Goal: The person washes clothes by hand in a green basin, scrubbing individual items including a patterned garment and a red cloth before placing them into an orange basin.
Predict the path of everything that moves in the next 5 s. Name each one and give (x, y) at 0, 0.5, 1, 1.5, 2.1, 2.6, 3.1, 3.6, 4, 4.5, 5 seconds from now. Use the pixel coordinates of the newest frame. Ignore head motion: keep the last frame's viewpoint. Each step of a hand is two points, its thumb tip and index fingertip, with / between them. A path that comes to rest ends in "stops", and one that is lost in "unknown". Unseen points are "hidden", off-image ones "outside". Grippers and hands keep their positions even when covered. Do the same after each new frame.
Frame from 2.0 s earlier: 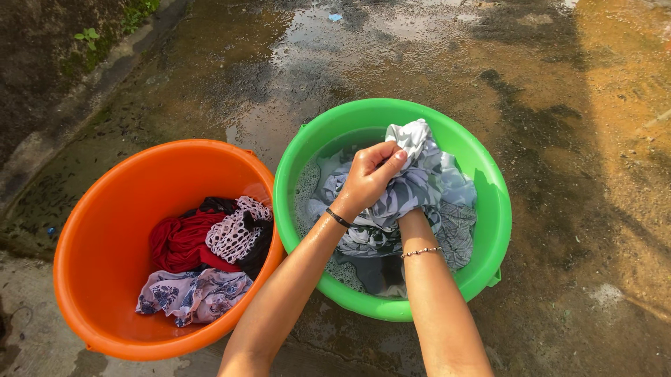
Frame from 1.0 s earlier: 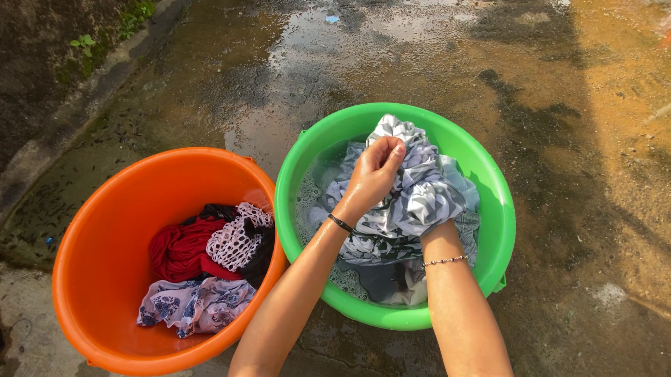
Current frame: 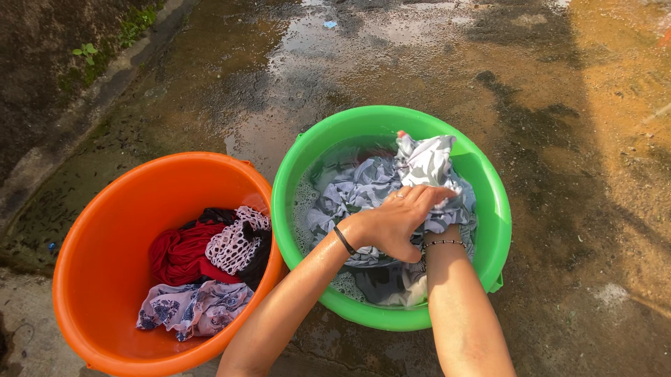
white and green leaf-patterned garment: (404, 183) (375, 199) (383, 186) (390, 175) (374, 202) (388, 190) (376, 200) (387, 194) (391, 192) (376, 183) (387, 197)
left hand: (413, 247)/(450, 197) (347, 148)/(344, 127) (329, 149)/(322, 144) (381, 151)/(372, 148) (370, 132)/(357, 115) (340, 177)/(345, 159) (341, 144)/(326, 132) (334, 152)/(334, 140) (375, 136)/(380, 145) (366, 150)/(366, 108) (381, 147)/(366, 159)
right hand: (415, 153)/(414, 133) (366, 158)/(355, 140) (464, 157)/(451, 157) (436, 76)/(464, 39) (390, 163)/(397, 155) (492, 120)/(497, 124) (376, 190)/(369, 175) (512, 115)/(505, 117) (462, 109)/(460, 112) (394, 152)/(390, 133) (428, 125)/(428, 136)

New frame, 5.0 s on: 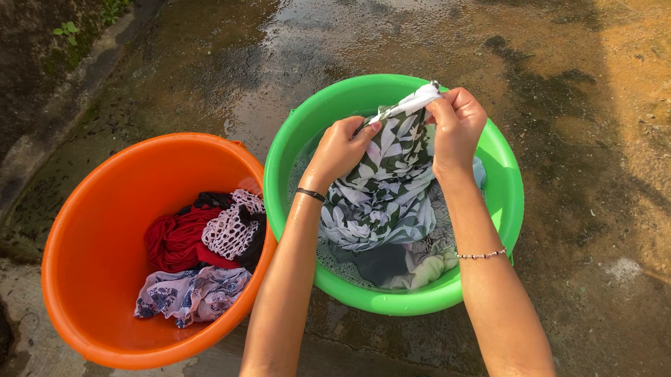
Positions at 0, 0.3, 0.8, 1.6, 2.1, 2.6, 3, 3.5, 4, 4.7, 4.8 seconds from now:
white and green leaf-patterned garment: (386, 180) (387, 186) (372, 187) (404, 164) (399, 173) (395, 183) (394, 180) (396, 178) (387, 160) (386, 180) (392, 173)
left hand: (379, 125)/(364, 139) (407, 153)/(405, 151) (355, 125)/(351, 103) (379, 127)/(378, 139) (392, 145)/(380, 148) (387, 141)/(379, 174) (380, 148)/(339, 117) (397, 135)/(383, 144) (412, 178)/(401, 152) (386, 165)/(409, 164) (384, 154)/(383, 158)
right hand: (429, 100)/(430, 111) (413, 100)/(418, 101) (386, 142)/(392, 143) (456, 114)/(424, 98) (432, 120)/(416, 105) (418, 139)/(414, 134) (407, 147)/(401, 144) (403, 141)/(397, 139) (407, 135)/(401, 132) (401, 144)/(389, 138) (402, 136)/(386, 131)

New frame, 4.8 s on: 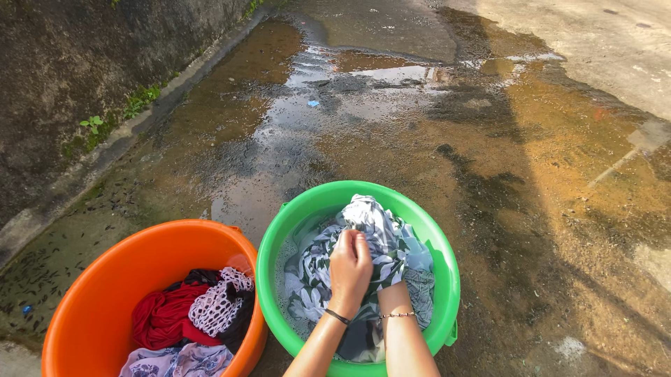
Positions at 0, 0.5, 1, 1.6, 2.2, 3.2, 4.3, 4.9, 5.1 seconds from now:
white and green leaf-patterned garment: (367, 251) (367, 255) (376, 256) (372, 245) (358, 248) (358, 249) (352, 263) (351, 257) (355, 256)
left hand: (359, 236)/(359, 239) (381, 249)/(376, 259) (374, 243)/(367, 273) (358, 188)/(335, 172) (388, 245)/(377, 246) (378, 232)/(367, 212) (369, 235)/(364, 229) (338, 213)/(338, 217) (339, 232)/(338, 231)
right hand: (375, 217)/(362, 213) (370, 224)/(369, 211) (374, 230)/(366, 223) (374, 205)/(366, 198) (386, 216)/(376, 208) (374, 223)/(359, 215) (365, 209)/(354, 208) (345, 222)/(339, 220) (352, 235)/(346, 230)

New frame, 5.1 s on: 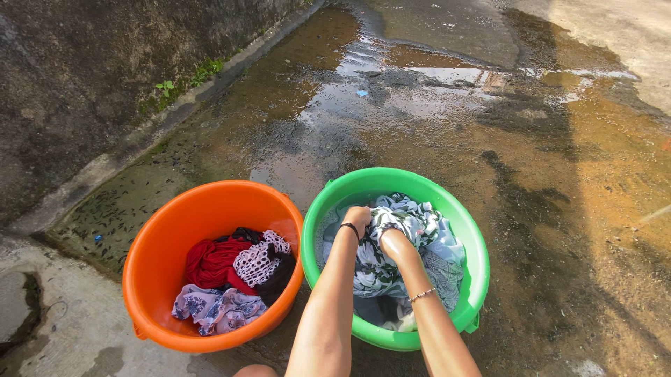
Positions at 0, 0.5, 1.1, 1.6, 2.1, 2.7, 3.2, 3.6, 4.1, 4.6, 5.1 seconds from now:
white and green leaf-patterned garment: (383, 241) (391, 242) (379, 236) (384, 239) (390, 224) (385, 233) (387, 226) (386, 236) (386, 239) (389, 242) (376, 240)
left hand: (371, 217)/(370, 216) (375, 184)/(376, 192) (362, 153)/(368, 165) (383, 195)/(373, 196) (356, 196)/(356, 188) (376, 223)/(387, 192) (340, 207)/(346, 193) (349, 235)/(355, 228) (361, 236)/(381, 195) (368, 227)/(376, 206) (359, 240)/(367, 212)
right hand: (383, 220)/(378, 216) (392, 227)/(387, 211) (428, 266)/(432, 265) (415, 209)/(409, 229) (461, 188)/(462, 186) (387, 225)/(396, 213) (437, 201)/(459, 184) (442, 213)/(465, 191) (410, 239)/(406, 192) (390, 246)/(396, 210) (392, 247)/(393, 215)

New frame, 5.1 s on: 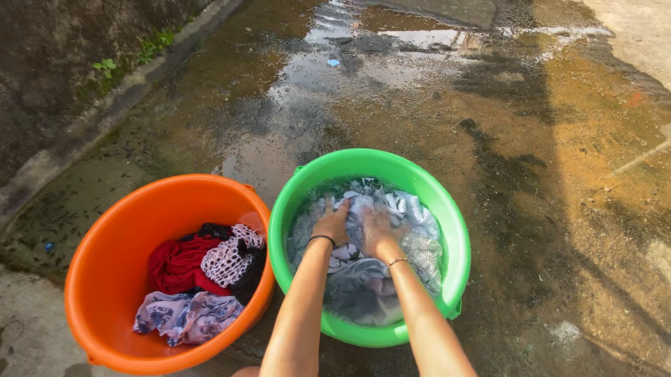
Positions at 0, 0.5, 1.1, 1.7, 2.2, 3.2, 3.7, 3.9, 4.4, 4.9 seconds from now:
white and green leaf-patterned garment: (356, 230) (400, 160) (366, 218) (350, 225) (375, 204) (345, 204) (354, 213) (359, 221) (356, 222) (428, 85)
left hand: (339, 232)/(345, 201) (387, 82)/(390, 37) (355, 234)/(356, 212) (343, 212)/(343, 191) (385, 197)/(352, 157) (317, 160)/(304, 160) (343, 205)/(343, 186) (345, 217)/(345, 202) (349, 213)/(344, 200) (412, 56)/(397, 24)
right hand: (374, 237)/(373, 202) (470, 132)/(472, 44) (357, 230)/(361, 199) (356, 225)/(360, 195) (389, 174)/(397, 156) (381, 219)/(403, 216) (339, 235)/(365, 183) (357, 240)/(372, 212) (357, 241)/(372, 231) (421, 128)/(421, 84)

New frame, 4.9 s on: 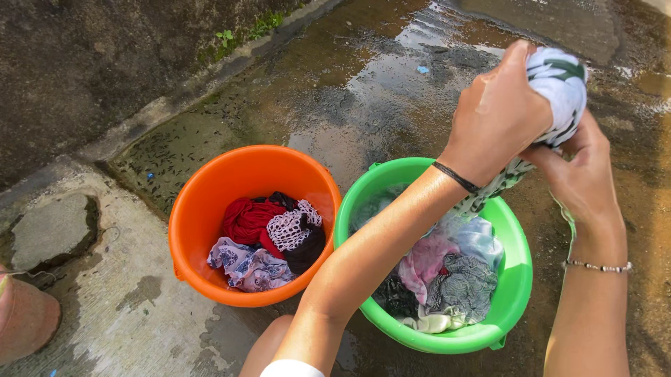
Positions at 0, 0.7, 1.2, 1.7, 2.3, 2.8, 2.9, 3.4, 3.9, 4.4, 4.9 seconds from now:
white and green leaf-patterned garment: (540, 115) (425, 209) (432, 191) (457, 170) (497, 197) (475, 189) (474, 192) (457, 168) (450, 229) (438, 218) (436, 212)
left hand: (535, 87)/(528, 56) (412, 213)/(419, 200) (431, 184)/(427, 170) (427, 154)/(439, 148) (449, 180)/(446, 245) (430, 169)/(454, 168) (442, 175)/(466, 174) (412, 162)/(443, 154) (456, 218)/(460, 211) (434, 227)/(417, 225) (411, 182)/(419, 191)
right hand: (518, 154)/(531, 113) (396, 243)/(420, 211) (412, 226)/(452, 193) (438, 198)/(458, 185) (505, 205)/(539, 186) (495, 205)/(514, 179) (506, 202)/(515, 179) (500, 203)/(476, 170) (487, 198)/(475, 194) (453, 194)/(454, 192) (490, 189)/(482, 173)

